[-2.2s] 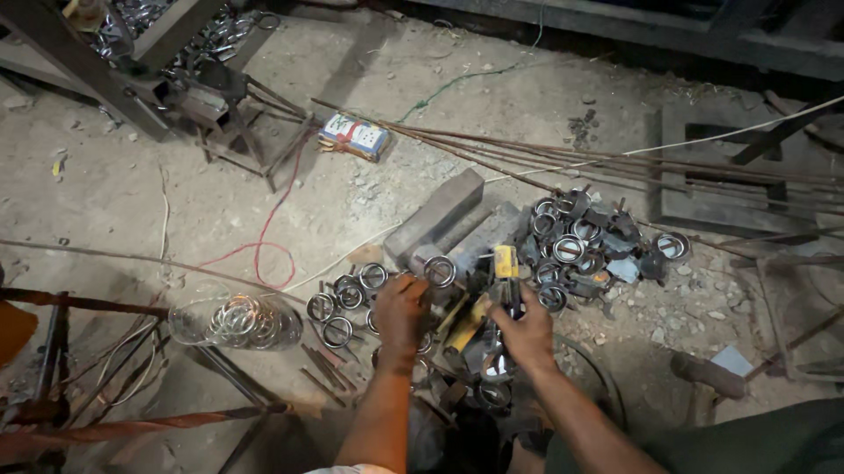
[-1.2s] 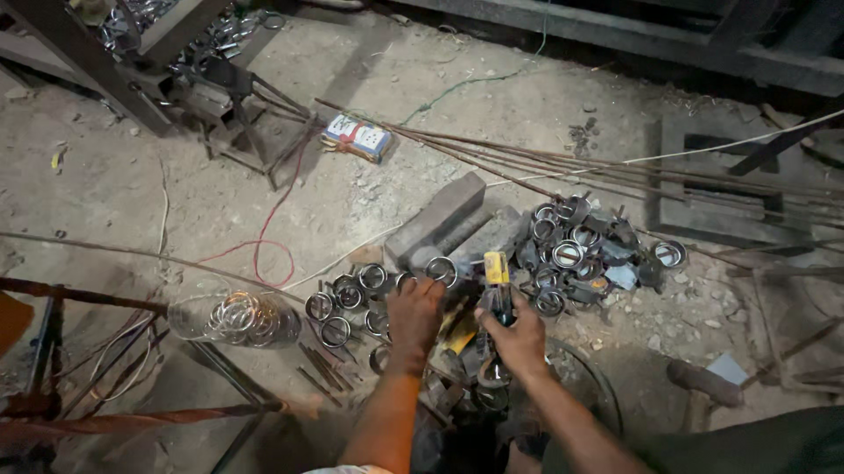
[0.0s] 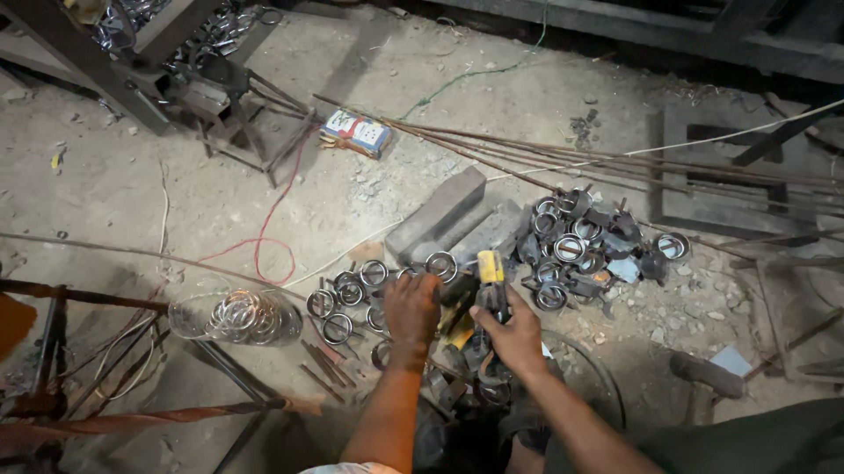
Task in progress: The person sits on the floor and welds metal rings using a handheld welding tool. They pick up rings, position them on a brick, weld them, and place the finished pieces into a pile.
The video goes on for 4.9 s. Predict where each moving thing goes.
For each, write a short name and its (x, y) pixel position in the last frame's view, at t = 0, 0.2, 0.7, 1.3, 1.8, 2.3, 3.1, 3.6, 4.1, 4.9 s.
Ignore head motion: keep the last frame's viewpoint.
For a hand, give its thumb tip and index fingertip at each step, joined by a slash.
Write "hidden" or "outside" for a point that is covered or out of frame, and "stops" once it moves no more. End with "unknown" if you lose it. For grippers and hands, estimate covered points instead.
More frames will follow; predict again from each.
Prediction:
yellow and black welding electrode holder: (493, 288) (497, 286) (494, 285) (491, 291) (501, 285) (495, 282) (510, 273) (565, 266) (619, 345) (573, 344)
left hand: (435, 282)/(436, 287) (436, 284)/(436, 285) (438, 285)/(434, 281) (438, 277)/(431, 282) (442, 279)/(431, 285) (444, 280)/(430, 286) (444, 280)/(430, 289) (436, 253)/(422, 254) (397, 318)/(389, 268) (350, 303)/(333, 274)
right hand: (473, 309)/(485, 295) (477, 310)/(489, 293) (478, 306)/(488, 290) (475, 312)/(485, 285) (492, 301)/(501, 288) (483, 306)/(490, 290) (503, 296)/(511, 277) (553, 281)/(553, 269) (591, 334)/(604, 343) (574, 304)/(581, 302)

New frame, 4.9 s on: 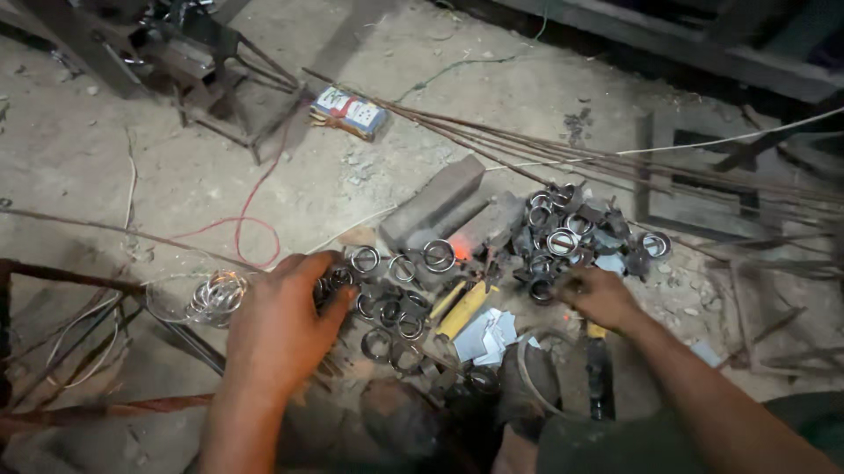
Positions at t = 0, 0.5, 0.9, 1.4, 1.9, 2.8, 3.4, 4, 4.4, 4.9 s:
metal ring assembly with rod: (438, 255) (438, 255) (442, 257) (445, 258) (439, 253) (443, 250) (439, 252) (442, 249) (527, 211) (578, 212)
left hand: (350, 292)/(331, 259) (334, 267)/(311, 272) (334, 274)/(318, 263) (336, 279)/(319, 269) (332, 266)/(315, 265) (336, 272)/(323, 248) (339, 275)/(330, 255) (343, 281)/(331, 266) stops
right hand: (562, 298)/(568, 296) (479, 278)/(484, 269) (478, 270)/(483, 255) (478, 271)/(481, 252) (468, 271)/(468, 268) (472, 262)/(478, 256) (444, 262)/(436, 251) (452, 239)/(450, 226) (539, 206)/(542, 198) (600, 203)/(602, 197)

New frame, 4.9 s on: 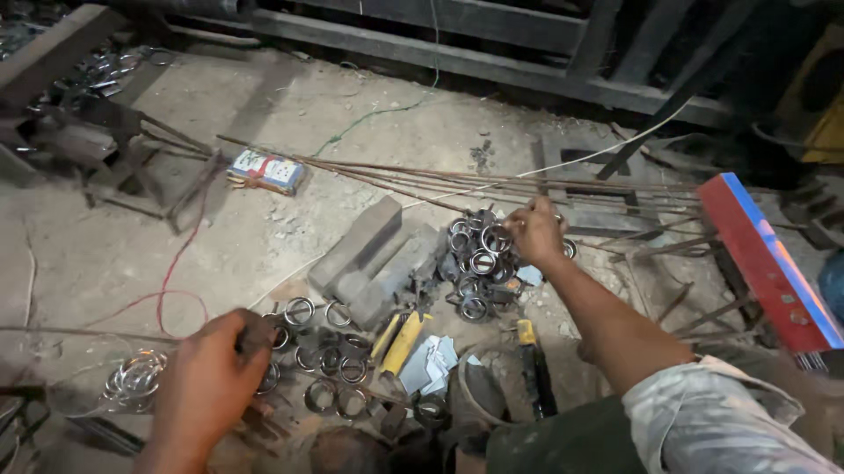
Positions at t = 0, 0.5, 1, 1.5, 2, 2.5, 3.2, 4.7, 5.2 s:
metal ring assembly with rod: (496, 238) (487, 254) stops
left hand: (265, 346)/(253, 330) (275, 329)/(255, 331) (263, 331)/(248, 332) (252, 349)/(232, 341) (252, 344)/(239, 336) (275, 343)/(264, 336) (238, 329)/(227, 326) (251, 326)/(240, 321) (254, 330)/(234, 330)
right hand: (511, 227)/(512, 222) (420, 304)/(421, 297) (400, 375)/(403, 372) (393, 401)/(393, 396) (490, 235)/(493, 230) (497, 239)/(503, 232) (402, 283)/(402, 271) (396, 456)/(380, 445) (403, 370)/(397, 365)

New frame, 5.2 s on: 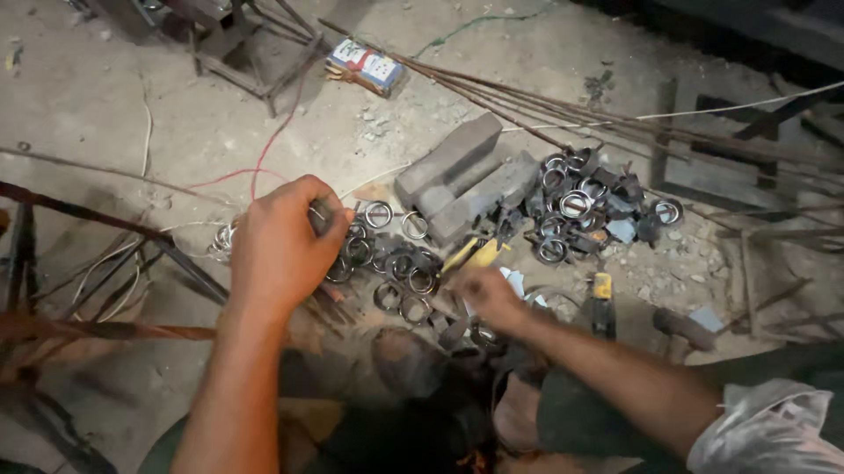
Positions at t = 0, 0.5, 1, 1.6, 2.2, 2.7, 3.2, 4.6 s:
left hand: (349, 214)/(329, 209) (345, 211)/(327, 177) (343, 209)/(328, 186) (327, 198)/(314, 179) (326, 198)/(313, 183) (336, 199)/(322, 186) (338, 208)/(326, 195) (345, 220)/(344, 207)
right hand: (466, 292)/(460, 286) (473, 274)/(471, 267) (414, 278)/(411, 255) (399, 222)/(395, 214) (439, 199)/(433, 189) (457, 300)/(458, 289) (451, 295)/(455, 282) (459, 324)/(451, 305)

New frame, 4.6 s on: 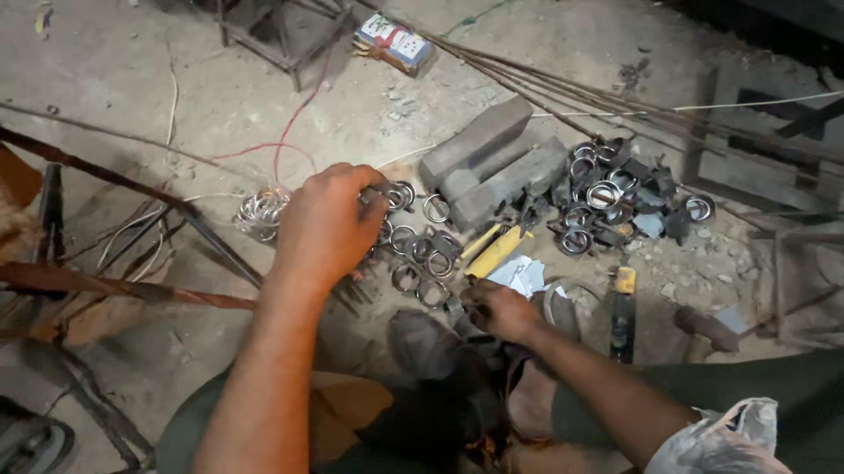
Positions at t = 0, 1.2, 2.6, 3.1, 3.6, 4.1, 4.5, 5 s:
wide dark metal band: hidden hidden hidden hidden hidden (495, 299) (456, 266) (352, 194)
small square metal plate: hidden hidden (503, 267) (525, 275) stops
left hand: (379, 202)/(378, 190) (385, 207)/(378, 194) (385, 211)/(376, 192) (389, 206)/(381, 193) (387, 207)/(380, 193) (387, 210)/(383, 200) (432, 269)/(424, 233) (357, 217)/(338, 192)
right hand: (474, 315)/(467, 295) (519, 284)/(517, 287) (521, 272)/(523, 279) (536, 269)/(538, 265) (487, 329)/(472, 311) (498, 304)/(489, 291) (469, 271)/(464, 255) (417, 291)/(416, 281)

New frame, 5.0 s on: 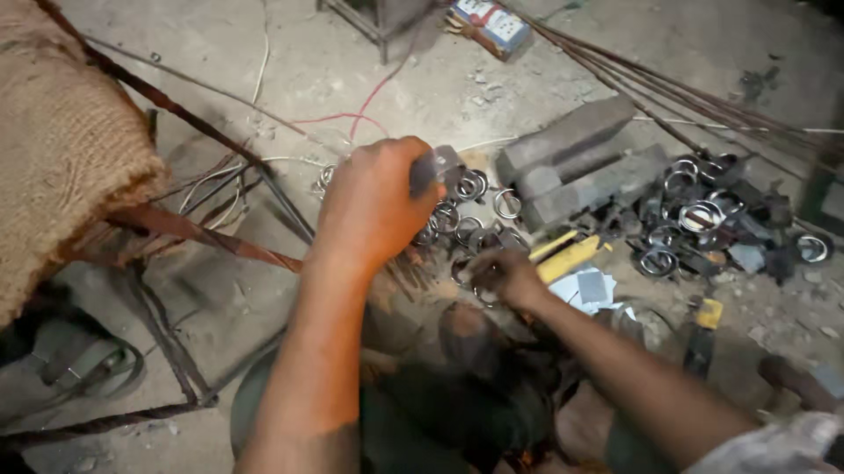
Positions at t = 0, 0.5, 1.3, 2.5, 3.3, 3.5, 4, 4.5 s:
wide dark metal band: (438, 169) (428, 148) (388, 118) (461, 139) (463, 142) (492, 138) hidden hidden
thin shiny steel ring: hidden hidden hidden (468, 131) (465, 132) (500, 125) (306, 100) (442, 114)
short rusty metal rod: hidden hidden (446, 265) (551, 229) (512, 199) (529, 215) (471, 264) (431, 297)
left hand: (439, 193)/(423, 165) (429, 170)/(415, 140) (398, 135)/(376, 107) (442, 125)/(456, 123) (474, 134)/(463, 113) (503, 142)/(488, 105) (448, 329)/(466, 303) (451, 242)/(451, 217)
right hand: (471, 278)/(470, 267) (428, 296)/(434, 290) (465, 288)/(464, 284) (544, 254)/(552, 242) (535, 218)/(523, 226) (468, 207)/(455, 201) (320, 162)/(312, 157) (460, 130)/(468, 114)

